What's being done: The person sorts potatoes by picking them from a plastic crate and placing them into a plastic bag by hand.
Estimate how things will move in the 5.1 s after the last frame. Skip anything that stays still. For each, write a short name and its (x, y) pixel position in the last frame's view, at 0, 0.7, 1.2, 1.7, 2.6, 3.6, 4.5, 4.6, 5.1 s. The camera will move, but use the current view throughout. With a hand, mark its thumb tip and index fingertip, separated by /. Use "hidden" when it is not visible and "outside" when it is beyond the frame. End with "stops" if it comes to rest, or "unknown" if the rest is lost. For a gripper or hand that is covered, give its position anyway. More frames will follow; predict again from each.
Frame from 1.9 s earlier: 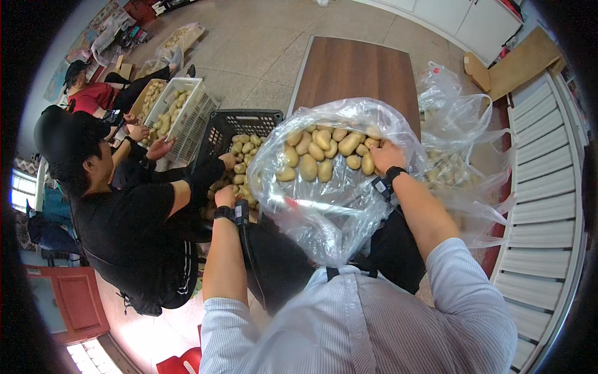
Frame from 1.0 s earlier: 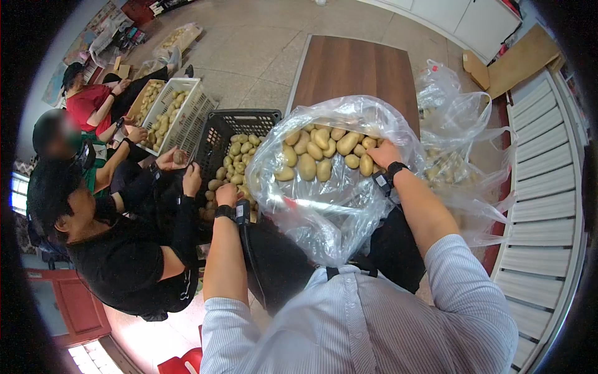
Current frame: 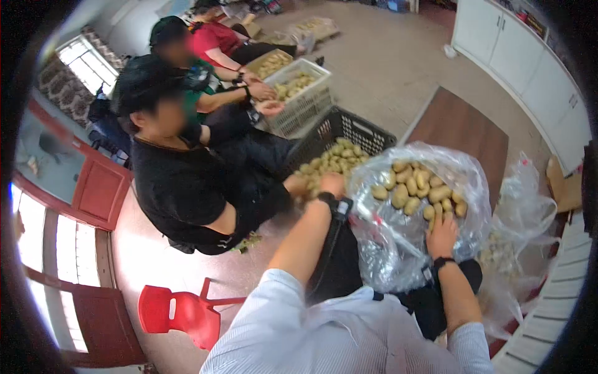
oval yellow potato: (433, 225) (429, 225) (427, 225) (391, 196) hidden hidden hidden hidden hidden
small yellow potato: hidden hidden hidden hidden hidden (428, 223) (440, 223) (439, 222) (402, 210)
left hand: (341, 184)/(335, 181) (351, 172)/(351, 172) (366, 173)/(366, 173) (384, 184)/(383, 185) (347, 165)/(348, 173) (335, 177)/(329, 180) (348, 170)/(348, 169) (352, 169)/(352, 169) (382, 184)/(381, 186)
right hand: (433, 227)/(440, 216) (428, 237)/(433, 226) (424, 234)/(432, 224) (392, 197)/(389, 197) (437, 222)/(449, 213) (434, 232)/(436, 215) (436, 228)/(444, 222) (435, 227)/(443, 220) (398, 214)/(404, 209)

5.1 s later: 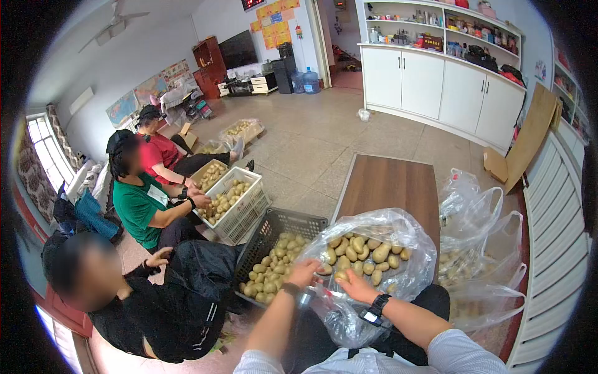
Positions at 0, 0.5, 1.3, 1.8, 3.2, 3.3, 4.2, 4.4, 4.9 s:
small yellow potato: (342, 276) (327, 276) hidden hidden hidden hidden hidden hidden hidden
small oblong potato: (377, 277) (377, 277) (380, 271) (379, 271) (316, 271) (310, 266) hidden hidden hidden
left hand: (318, 261)/(319, 264) (328, 268)/(330, 270) (283, 266)/(283, 267) (280, 275)/(275, 276) (318, 264)/(320, 265) (309, 258)/(312, 260) (279, 274)/(276, 276) stops
right hand: (339, 280)/(345, 275) (329, 278)/(328, 271) (376, 281)/(377, 273) (375, 283)/(374, 275) (337, 281)/(341, 271) (350, 279)/(354, 270) (385, 284)/(387, 276) stops

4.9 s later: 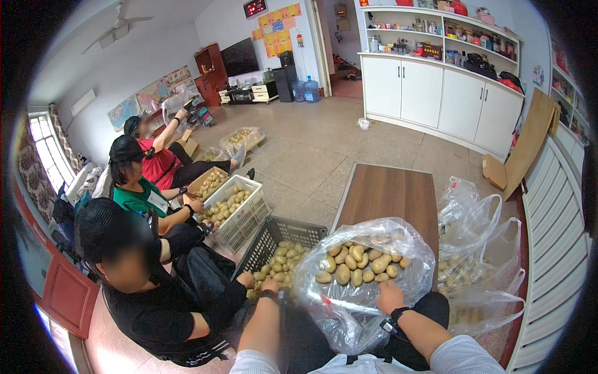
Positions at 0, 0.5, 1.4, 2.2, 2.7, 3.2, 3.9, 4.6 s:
small yellow potato: (381, 278) (372, 285) (323, 275) hidden hidden hidden hidden hidden
long yellow potato: (380, 264) (380, 264) (380, 264) (379, 265) (378, 268) (381, 270) (379, 279) (376, 277)
left hand: (281, 284)/(277, 286) (279, 273)/(278, 273) (317, 270)/(319, 274) (276, 273)/(274, 269) (278, 282)/(273, 283) (275, 283)/(274, 285) (279, 285)/(273, 286) (286, 267)/(286, 266)
right hand: (383, 295)/(383, 288) (370, 291)/(376, 287) (326, 278)/(327, 275) (377, 277)/(380, 261) (378, 279)/(381, 264) (381, 282)/(379, 272) (376, 291)/(374, 287) (371, 279)/(374, 273)

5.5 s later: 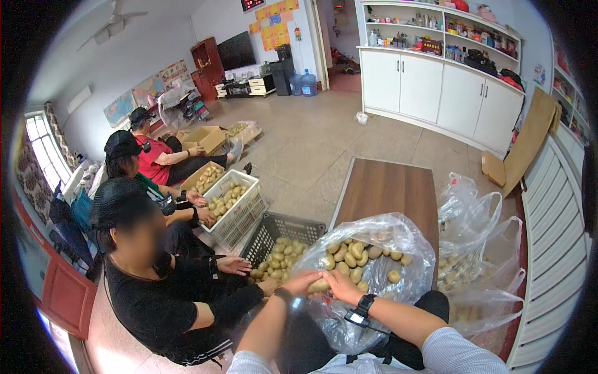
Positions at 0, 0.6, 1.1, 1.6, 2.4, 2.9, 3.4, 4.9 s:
long yellow potato: (319, 286) (288, 267) hidden hidden hidden hidden hidden hidden
small round potato: (363, 287) (363, 287) (368, 286) (365, 292) (357, 287) (291, 294) (264, 284) hidden
left hand: (322, 274)/(326, 277) (285, 262)/(285, 261) (276, 270)/(273, 277) (275, 280)/(271, 281) (303, 267)/(305, 267) (322, 273)/(326, 276) (297, 261)/(300, 261) (281, 285)/(278, 283)
right hand: (326, 275)/(326, 277) (368, 281)/(369, 271) (365, 292)/(359, 280) (365, 291)/(361, 285) (350, 284)/(358, 284) (323, 283)/(320, 278) (351, 287)/(349, 274) (359, 290)/(358, 281)

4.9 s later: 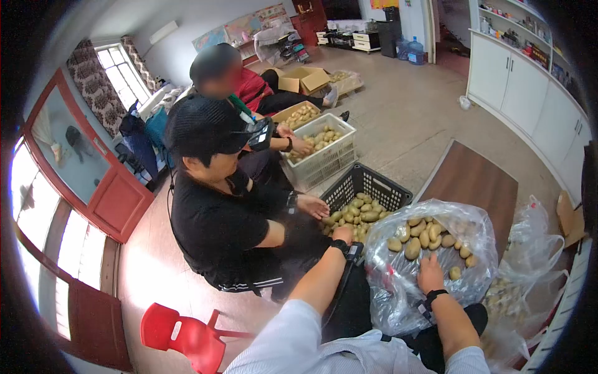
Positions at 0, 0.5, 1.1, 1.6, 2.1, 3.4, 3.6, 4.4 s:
oval yellow potato: hidden hidden (426, 268) (397, 252) (383, 236) hidden hidden hidden
small tan potato: hidden hidden hidden hidden hidden (437, 282) (436, 277) (397, 248)
left hand: (350, 240)/(347, 237) (347, 241)/(345, 237) (364, 221)/(364, 220) (401, 238)/(400, 243) (385, 226)/(385, 229) (346, 236)/(343, 233) (353, 223)/(352, 223) (400, 236)/(402, 242)
right hand: (422, 273)/(425, 263) (428, 277)/(427, 268) (423, 273)/(429, 260) (395, 257)/(401, 246) (412, 277)/(419, 267) (437, 290)/(439, 284) (434, 283)/(437, 277) (401, 251)/(405, 244)

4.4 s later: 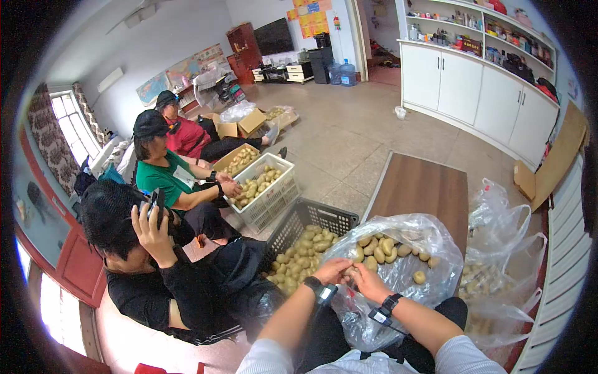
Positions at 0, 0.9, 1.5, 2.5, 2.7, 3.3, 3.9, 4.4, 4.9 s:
round yellow potato: (420, 278) hidden hidden (381, 278) (361, 273) (337, 262) hidden hidden hidden
left hand: (350, 260)/(354, 265) (307, 267)/(299, 265) (301, 271)/(295, 275) (332, 256)/(333, 256) (346, 260)/(347, 262) (335, 254)/(337, 258) (303, 253)/(306, 255) (301, 259)/(305, 262) (307, 268)/(305, 269)
right hand: (353, 274)/(356, 266) (410, 279)/(415, 270) (411, 287)/(413, 279) (376, 283)/(382, 274) (359, 278)/(364, 268) (370, 275)/(373, 264) (388, 278)/(388, 261) (388, 264)/(384, 250) (385, 264)/(382, 250)

